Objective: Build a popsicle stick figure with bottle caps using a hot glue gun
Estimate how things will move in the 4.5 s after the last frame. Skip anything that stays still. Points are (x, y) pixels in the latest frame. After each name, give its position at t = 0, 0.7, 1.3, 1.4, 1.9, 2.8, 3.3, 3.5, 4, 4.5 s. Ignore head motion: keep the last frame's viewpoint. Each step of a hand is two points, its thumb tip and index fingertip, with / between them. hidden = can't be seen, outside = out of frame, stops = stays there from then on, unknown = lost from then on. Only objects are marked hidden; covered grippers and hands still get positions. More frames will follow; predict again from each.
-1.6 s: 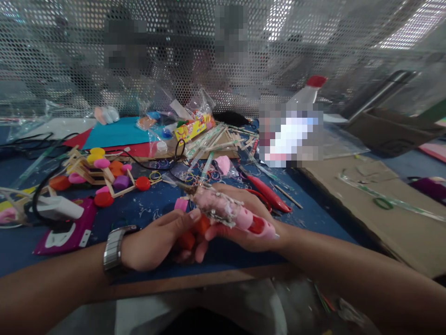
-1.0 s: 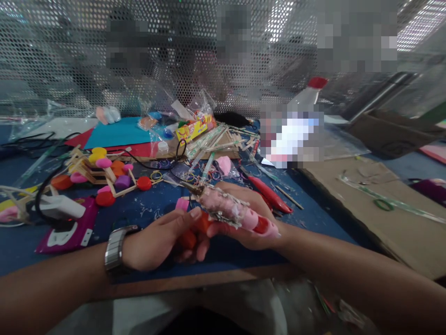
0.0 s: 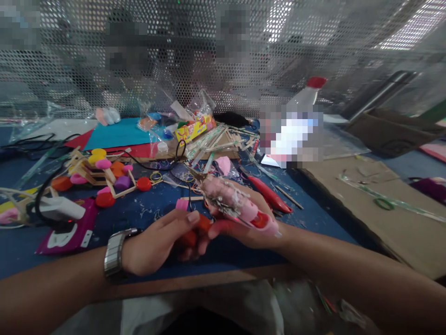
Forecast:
pink hot glue gun: (236, 204) (239, 201) (245, 184) (244, 184) (243, 191) (244, 183) (236, 183) (236, 183) (234, 190) (237, 193)
orange bottle cap: (201, 224) (199, 215) (198, 223) (196, 222) (197, 219) (187, 202) (180, 190) (190, 204) (194, 209) (196, 202)
orange bottle cap: (188, 239) hidden hidden hidden (180, 226) (211, 187) (210, 214) stops
left hand: (208, 208)/(205, 242) (212, 215)/(210, 233) (209, 227)/(204, 245) (207, 226)/(205, 243) (207, 229)/(211, 232) (205, 202)/(187, 195) (198, 195)/(174, 183) (203, 211)/(186, 195) (210, 220)/(191, 180) (208, 211)/(191, 191)
right hand: (206, 240)/(201, 211) (208, 213)/(199, 205) (210, 198)/(224, 207) (211, 196)/(221, 203) (211, 204)/(217, 205) (216, 193)/(209, 183) (211, 188)/(216, 192) (211, 188)/(214, 190) (210, 206)/(203, 200) (211, 214)/(206, 209)

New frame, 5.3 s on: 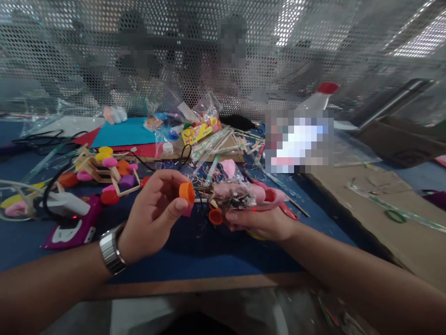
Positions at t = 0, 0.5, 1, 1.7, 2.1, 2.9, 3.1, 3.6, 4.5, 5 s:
left hand: (194, 197)/(188, 185) (198, 205)/(188, 187) (199, 206)/(188, 186) (198, 209)/(190, 187) (197, 209)/(189, 187) (197, 208)/(188, 187) (196, 208)/(188, 187) (195, 205)/(186, 186) (193, 204)/(185, 185) (191, 201)/(184, 184)
right hand: (224, 217)/(206, 196) (225, 221)/(206, 204) (225, 220)/(206, 206) (225, 222)/(205, 208) (226, 222)/(206, 209) (225, 224)/(203, 209) (225, 225)/(204, 211) (226, 226)/(207, 214) (225, 226)/(205, 214) (225, 226)/(201, 208)

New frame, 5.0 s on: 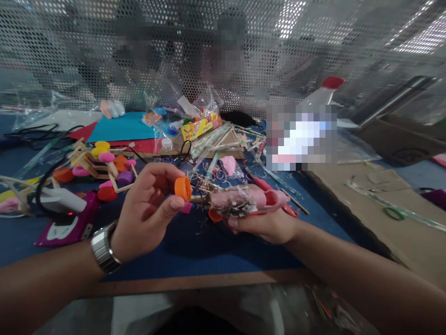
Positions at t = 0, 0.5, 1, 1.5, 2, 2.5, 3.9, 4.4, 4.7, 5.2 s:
pink hot glue gun: (244, 200) (243, 199) (242, 198) (241, 197) (241, 197) (240, 195) (242, 191) (243, 191) stops
left hand: (191, 197)/(184, 180) (188, 196)/(184, 179) (183, 194)/(182, 177) (182, 194)/(182, 176) (184, 192)/(183, 177) (183, 193)/(182, 176) (183, 196)/(185, 179) (187, 194)/(187, 180) (187, 196)/(190, 182) (191, 197)/(190, 183)
right hand: (225, 223)/(201, 205) (221, 223)/(199, 204) (220, 220)/(199, 202) (220, 221)/(198, 200) (220, 219)/(199, 200) (222, 220)/(207, 210) (224, 214)/(214, 206) (226, 214)/(217, 206) (227, 214)/(220, 208) (228, 214)/(224, 210)

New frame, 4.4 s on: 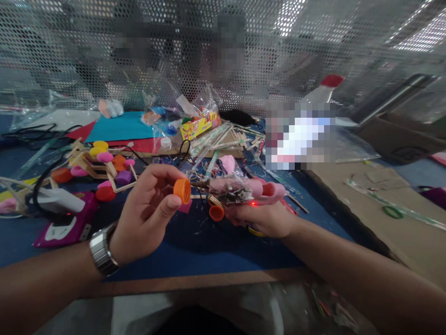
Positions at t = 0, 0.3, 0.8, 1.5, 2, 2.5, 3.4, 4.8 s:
pink hot glue gun: (242, 191) (243, 190) (245, 190) (246, 191) (247, 192) (248, 194) (230, 203) (245, 192)
orange bottle cap: (182, 191) (183, 192) (185, 194) (186, 195) (187, 195) (187, 195) (157, 157) (167, 166)
left hand: (185, 194)/(186, 180) (185, 196)/(188, 182) (189, 197)/(189, 182) (192, 196)/(190, 184) (194, 198)/(191, 184) (193, 197)/(190, 184) (154, 147)/(155, 157) (165, 158)/(165, 160)
right hand: (225, 214)/(216, 205) (226, 213)/(219, 207) (227, 214)/(223, 210) (224, 214)/(235, 218) (225, 214)/(229, 216) (221, 215)/(210, 208) (219, 219)/(202, 199) (219, 212)/(206, 197)

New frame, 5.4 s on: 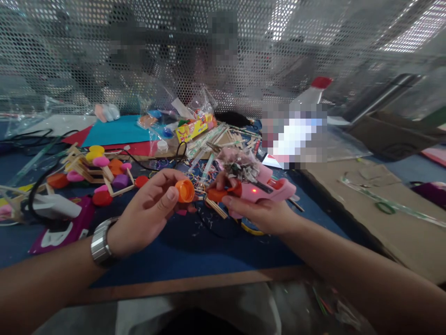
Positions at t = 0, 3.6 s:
orange bottle cap: (185, 191) (201, 209)
left hand: (180, 186)/(188, 184) (206, 222)/(202, 201)

